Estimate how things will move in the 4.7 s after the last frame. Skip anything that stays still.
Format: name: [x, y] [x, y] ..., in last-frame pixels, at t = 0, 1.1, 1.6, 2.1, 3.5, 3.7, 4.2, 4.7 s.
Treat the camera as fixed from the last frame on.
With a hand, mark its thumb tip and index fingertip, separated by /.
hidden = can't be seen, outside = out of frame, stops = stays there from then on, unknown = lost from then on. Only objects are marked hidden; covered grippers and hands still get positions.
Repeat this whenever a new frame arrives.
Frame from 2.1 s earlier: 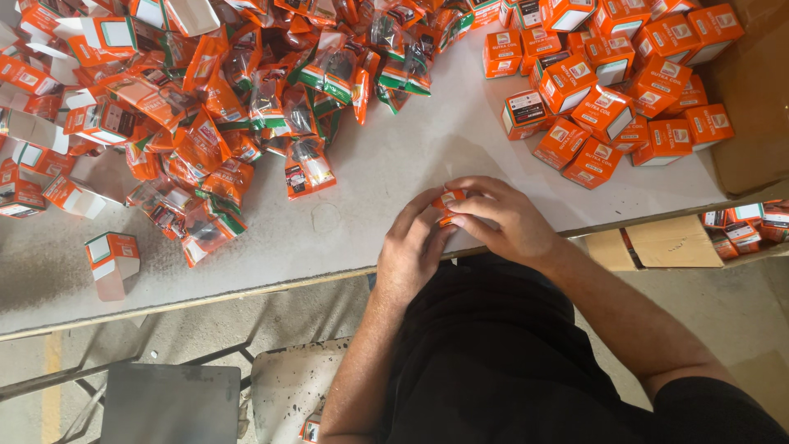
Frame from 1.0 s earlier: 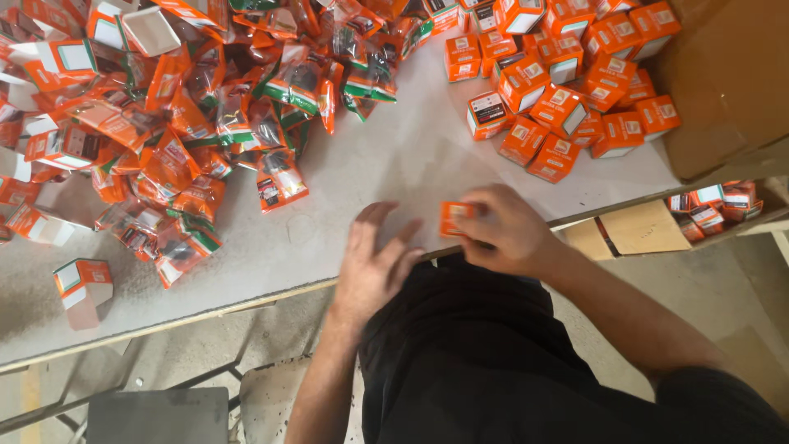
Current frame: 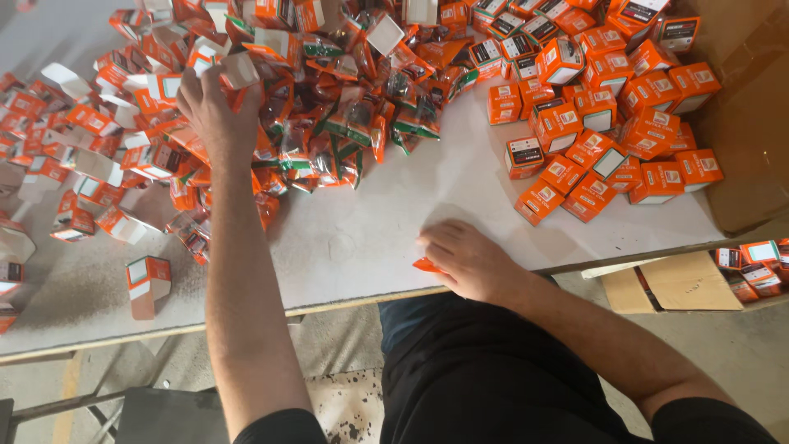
small orange carton: [239, 76] [438, 252] [440, 236] [448, 238] [454, 232] [463, 241] [457, 241] [645, 186]
orange and green plastic packet: [429, 263] [460, 230] [455, 226] [457, 242] hidden hidden hidden hidden
left hand: [256, 82]/[209, 53] [455, 276]/[424, 259] [458, 261]/[440, 215] [467, 257]/[444, 221] [458, 259]/[450, 237] [459, 267]/[453, 245] [462, 262]/[445, 243] [233, 258]/[171, 254]
right hand: [431, 271]/[431, 253] [447, 234]/[461, 223] [477, 266]/[448, 244] [459, 245]/[457, 224] [466, 247]/[462, 227] [470, 249]/[466, 214] [466, 259]/[459, 244] [648, 206]/[672, 189]

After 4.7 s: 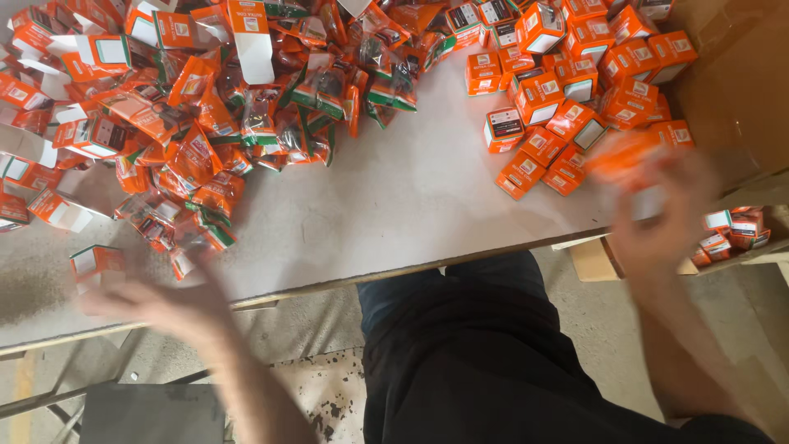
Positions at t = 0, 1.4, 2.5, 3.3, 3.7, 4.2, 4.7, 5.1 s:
small orange carton: [623, 158] [668, 114] stops
small orange carton: [99, 268] [99, 268] [435, 229] [430, 220] [433, 221] stops
orange and green plastic packet: [201, 242] [450, 188] [453, 204] [443, 219] [436, 228] [439, 226] [443, 219] hidden
left hand: [194, 243]/[121, 242] [404, 252]/[369, 212] [422, 262]/[412, 243] [438, 244]/[426, 201] [434, 245]/[428, 212] [444, 245]/[430, 212] [443, 244]/[440, 220] [443, 245]/[435, 231]
right hand: [622, 178]/[647, 161] [462, 191]/[436, 175] [445, 209]/[451, 201] [437, 242]/[430, 220] [432, 245]/[428, 212] [444, 236]/[441, 216] [454, 234]/[464, 194] [450, 229]/[455, 199]

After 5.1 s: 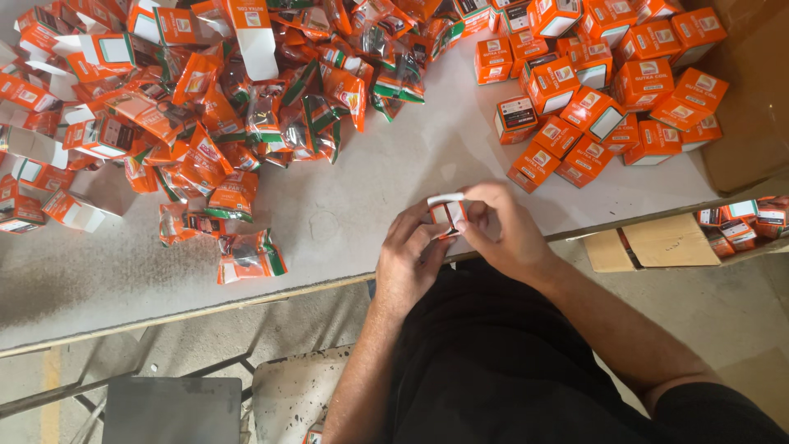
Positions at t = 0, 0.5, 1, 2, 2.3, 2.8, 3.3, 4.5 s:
small orange carton: [446, 216] [449, 223] [521, 202] [633, 123] stops
small orange carton: [250, 17] [250, 17] [250, 17] outside [276, 13] [427, 230] [437, 225] [433, 214]
orange and green plastic packet: [250, 255] [250, 255] [250, 255] [394, 218] [446, 219] [467, 221] hidden [435, 218]
left hand: [453, 239]/[444, 225] [454, 241]/[432, 220] [334, 243]/[309, 234] [266, 28]/[278, 6] [278, 44]/[266, 27] [421, 232]/[415, 221] [449, 246]/[418, 225] [454, 237]/[424, 193]
right hand: [459, 222]/[464, 191] [454, 236]/[447, 218] [527, 216]/[530, 204] [411, 251]/[388, 212] [436, 237]/[436, 225] [460, 210]/[458, 197] [464, 211]/[454, 197] [444, 220]/[439, 203]

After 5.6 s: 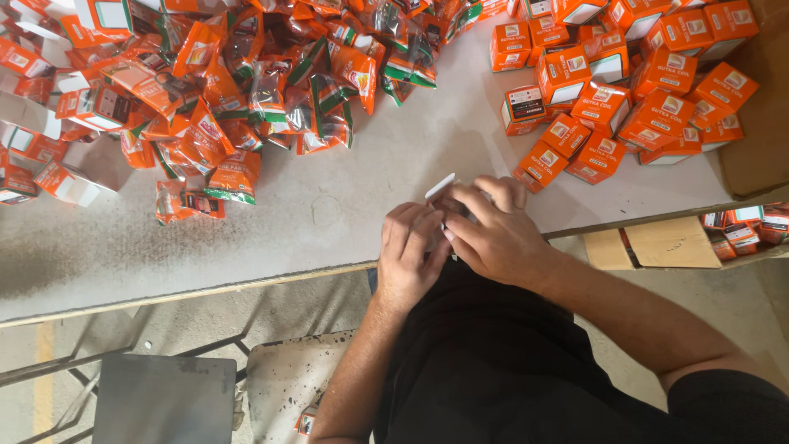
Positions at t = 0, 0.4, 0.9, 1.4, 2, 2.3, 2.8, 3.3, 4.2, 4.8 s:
small orange carton: [439, 212] [448, 208] [450, 205] [447, 212] [452, 213] [590, 116] [572, 119] stops
small orange carton: outside outside outside outside outside outside outside outside [373, 217] [418, 212]
orange and green plastic packet: hidden hidden hidden hidden hidden hidden hidden [373, 178] [435, 183] [466, 194]
orange and green plastic packet: hidden hidden hidden hidden hidden hidden [322, 157] [323, 176] stops
orange and green plastic packet: hidden hidden hidden hidden hidden hidden [375, 143] [374, 152] [372, 169] [372, 169]
orange and green plastic packet: [355, 73] [355, 73] [355, 73] [355, 73] [355, 73] [355, 73] [389, 86] [439, 116] stops
left hand: [448, 236]/[437, 211] [449, 231]/[449, 205] [452, 233]/[440, 211] [449, 235]/[429, 203] [443, 243]/[448, 227] [357, 145]/[339, 117] [383, 185]/[385, 172] outside [388, 237]/[366, 221] [426, 236]/[407, 204]
right hand: [453, 235]/[447, 216] [459, 225]/[462, 192] [453, 214]/[462, 196] [456, 226]/[448, 212] [466, 234]/[449, 218] [563, 154]/[571, 130] [418, 220]/[416, 168] [354, 151]/[349, 122] [420, 222]/[434, 162] [458, 190]/[450, 156]

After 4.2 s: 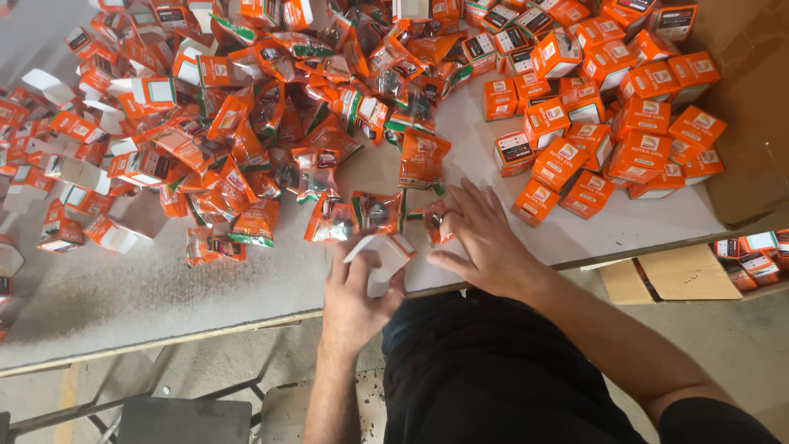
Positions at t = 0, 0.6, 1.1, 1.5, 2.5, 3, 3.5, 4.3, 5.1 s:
small orange carton: [382, 257] [423, 250] [452, 253] [449, 256] [444, 240] [447, 239] [450, 241] [458, 251] [456, 251]
orange and green plastic packet: [439, 223] [469, 232] [484, 238] [474, 233] [446, 243] [447, 243] [452, 241] hidden hidden
left hand: [397, 275]/[376, 261] [434, 273]/[414, 243] [427, 273]/[429, 258] [461, 273]/[434, 270] [462, 265]/[439, 228] [453, 267]/[433, 236] [448, 266]/[444, 242] [458, 269]/[433, 250] [452, 282]/[455, 264]
right hand: [427, 260]/[437, 204] [463, 229]/[453, 198] [463, 229]/[465, 217] [457, 238]/[469, 217] [452, 254]/[447, 227] [451, 265]/[457, 234] [452, 263]/[462, 218] [464, 260]/[458, 242] [467, 277]/[461, 259]

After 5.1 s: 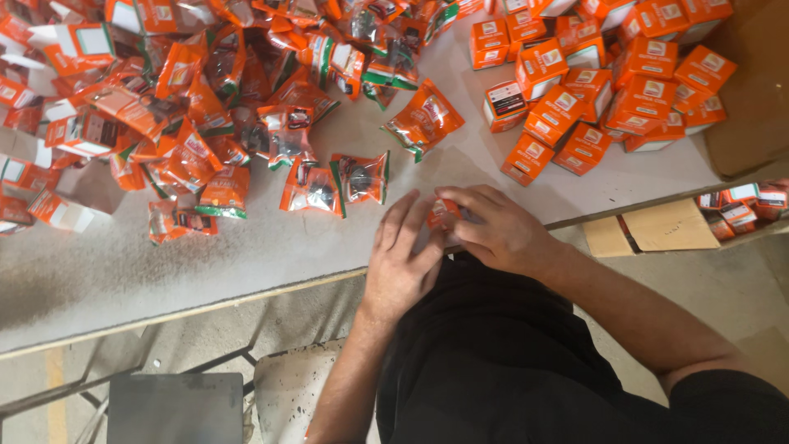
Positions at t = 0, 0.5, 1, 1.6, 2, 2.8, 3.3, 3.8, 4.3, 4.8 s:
small orange carton: [443, 215] [586, 120] [575, 121] stops
small orange carton: [158, 15] [158, 15] [158, 15] [158, 15] [178, 13] [425, 198] [424, 203] stops
orange and green plastic packet: [313, 187] [323, 187] [444, 205] [443, 208] [431, 220] [450, 213] [460, 198] [479, 214] [437, 215] [436, 215]
left hand: [438, 247]/[441, 229] [328, 210]/[311, 189] [423, 216]/[422, 196] [184, 25]/[149, 23] [211, 20]/[193, 12] [438, 229]/[422, 200] [411, 231]/[403, 221] [440, 229]/[416, 185] [442, 235]/[427, 194] [451, 232]/[430, 198]
right hand: [454, 240]/[448, 222] [588, 139]/[598, 123] [464, 239]/[468, 171] [429, 229]/[419, 203] [440, 224]/[421, 205] [425, 218]/[431, 187] [451, 200]/[455, 193] [476, 239]/[469, 201] [456, 233]/[441, 213] [448, 209]/[445, 199]

